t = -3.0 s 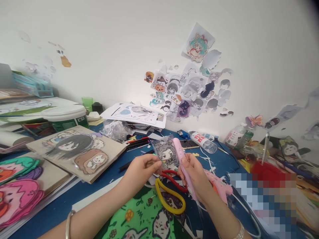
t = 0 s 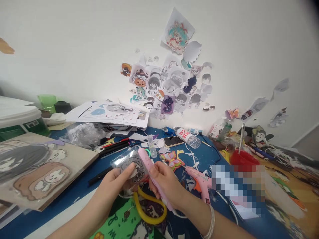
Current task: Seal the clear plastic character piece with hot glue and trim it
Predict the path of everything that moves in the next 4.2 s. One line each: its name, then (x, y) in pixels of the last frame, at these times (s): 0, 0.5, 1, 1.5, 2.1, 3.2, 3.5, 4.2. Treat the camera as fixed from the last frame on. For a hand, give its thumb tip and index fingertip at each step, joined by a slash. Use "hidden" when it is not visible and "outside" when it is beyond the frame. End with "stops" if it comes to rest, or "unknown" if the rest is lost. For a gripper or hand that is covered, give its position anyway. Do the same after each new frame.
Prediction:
clear plastic character piece: (131, 169) (137, 174) (127, 168) (132, 171) (131, 165) (139, 163) (140, 163) (141, 166)
pink mini flat iron sealer: (155, 177) (159, 186) (161, 182) (159, 181) (162, 179) (161, 176) (167, 173) (169, 171)
left hand: (137, 163)/(137, 181) (145, 171)/(142, 186) (134, 163)/(137, 182) (139, 169)/(142, 180) (111, 172)/(132, 150) (138, 165)/(141, 161) (140, 167)/(142, 166) (141, 169)/(144, 167)
right hand: (151, 165)/(156, 174) (155, 172)/(155, 184) (159, 170)/(151, 185) (153, 176)/(150, 183) (160, 172)/(153, 178) (155, 171)/(153, 174) (162, 166)/(157, 171) (166, 163)/(162, 174)

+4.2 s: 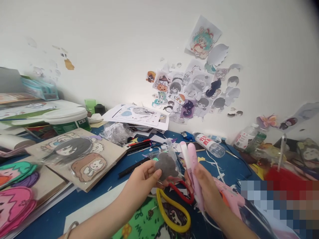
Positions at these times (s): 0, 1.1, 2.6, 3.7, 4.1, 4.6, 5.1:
clear plastic character piece: (166, 165) (163, 168) (159, 176) (161, 184) (163, 185) (165, 181) (165, 177)
pink mini flat iron sealer: (195, 175) (187, 180) (184, 184) (183, 186) (190, 187) (188, 190) (187, 190)
left hand: (168, 169)/(168, 167) (160, 160)/(159, 168) (157, 177)/(160, 172) (163, 187)/(171, 178) (166, 194)/(168, 185) (166, 184)/(165, 187) (168, 188)/(164, 192)
right hand: (192, 166)/(186, 178) (182, 170)/(180, 179) (180, 194)/(181, 182) (181, 192)/(186, 187) (188, 192)/(193, 188) (191, 194)/(192, 191) (193, 193)/(190, 196)

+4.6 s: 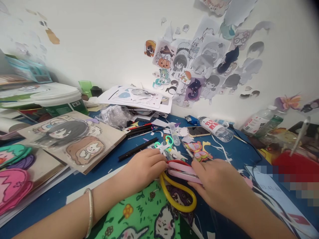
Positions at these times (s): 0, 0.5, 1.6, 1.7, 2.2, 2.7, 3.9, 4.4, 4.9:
clear plastic character piece: (166, 165) (167, 162) (165, 135) (166, 136) (160, 130) (171, 143) (172, 149) (173, 151) (192, 152)
pink mini flat iron sealer: (192, 174) (191, 174) (188, 167) (187, 168) (194, 170) (194, 173) (189, 172) (192, 169) (198, 172)
left hand: (168, 168)/(166, 170) (170, 173)/(166, 176) (157, 145)/(155, 160) (156, 146)/(153, 161) (155, 139)/(155, 152) (166, 151)/(168, 168) (170, 161)/(170, 180) (175, 162)/(174, 180) (175, 170)/(184, 188)
right hand: (194, 178)/(196, 175) (197, 177)/(194, 180) (181, 169)/(195, 172) (180, 170)/(194, 172) (189, 158)/(190, 174) (192, 156)/(184, 178) (186, 156)/(181, 169) (187, 158)/(185, 169) (205, 156)/(186, 176)

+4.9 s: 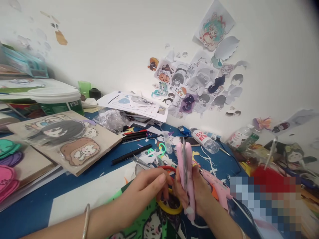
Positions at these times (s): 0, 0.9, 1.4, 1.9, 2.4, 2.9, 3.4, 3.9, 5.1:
clear plastic character piece: (183, 159) (164, 187) (169, 165) (170, 155) (165, 150) (164, 151) (165, 153) (159, 158) (155, 170)
pink mini flat iron sealer: (187, 178) (180, 183) (190, 172) (196, 172) (188, 174) (191, 176) (193, 172) (188, 171) (175, 180)
left hand: (169, 173)/(174, 191) (175, 191)/(172, 173) (167, 173)/(159, 135) (163, 158)/(160, 168) (159, 154)/(158, 162) (163, 162)/(157, 169) (167, 161)/(162, 168) (170, 163)/(171, 166) (163, 180)/(168, 177)
right hand: (194, 163)/(176, 181) (175, 192)/(182, 177) (182, 174)/(186, 176) (198, 160)/(182, 173) (187, 162)/(181, 178) (192, 159)/(182, 173) (187, 161)/(188, 175) (182, 163)/(183, 176) (168, 181)/(171, 171)

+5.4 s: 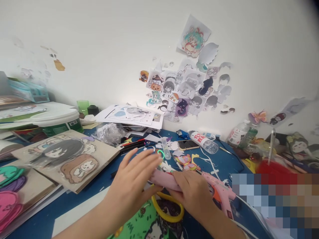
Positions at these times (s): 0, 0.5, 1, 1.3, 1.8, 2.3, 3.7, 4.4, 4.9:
clear plastic character piece: (151, 182) (156, 166) (153, 165) (152, 164) (157, 180) (155, 181) (161, 176) (158, 174) (157, 173)
pink mini flat iron sealer: (174, 182) (185, 180) (184, 181) (181, 184) (181, 185) (182, 181) (183, 179) (181, 183) (182, 184)
left hand: (158, 179)/(161, 160) (161, 167)/(155, 170) (157, 166)/(150, 174) (157, 164)/(156, 169) (169, 190)/(166, 198) (167, 182)/(162, 192) (168, 198)/(166, 177) (169, 186)/(164, 176) (162, 168)/(161, 173)
right hand: (170, 182)/(173, 179) (179, 171)/(175, 182) (183, 171)/(173, 177) (174, 175)/(173, 184) (188, 175)/(169, 184) (179, 170)/(178, 187) (179, 166)/(177, 182) (174, 169)/(174, 183) (177, 166)/(176, 185)

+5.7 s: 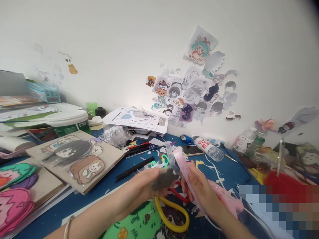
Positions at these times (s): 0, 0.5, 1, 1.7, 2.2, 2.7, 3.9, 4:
clear plastic character piece: (165, 179) (159, 182) (157, 191) (163, 178) (165, 177) (167, 193) stops
pink mini flat iron sealer: (188, 178) (188, 178) (181, 186) (186, 182) (188, 182) (185, 181) (187, 186) (185, 187)
left hand: (163, 170)/(175, 175) (165, 176)/(169, 176) (164, 187)/(157, 182) (167, 179)/(163, 180) (168, 179)/(165, 178) (170, 197)/(168, 201) (168, 193)/(160, 195) (169, 195)/(163, 195)
right hand: (186, 172)/(180, 177) (186, 170)/(179, 171) (177, 180)/(183, 195) (182, 173)/(185, 188) (190, 169)/(185, 184) (178, 182)/(186, 187) (178, 179)/(188, 193) (177, 180)/(188, 193)

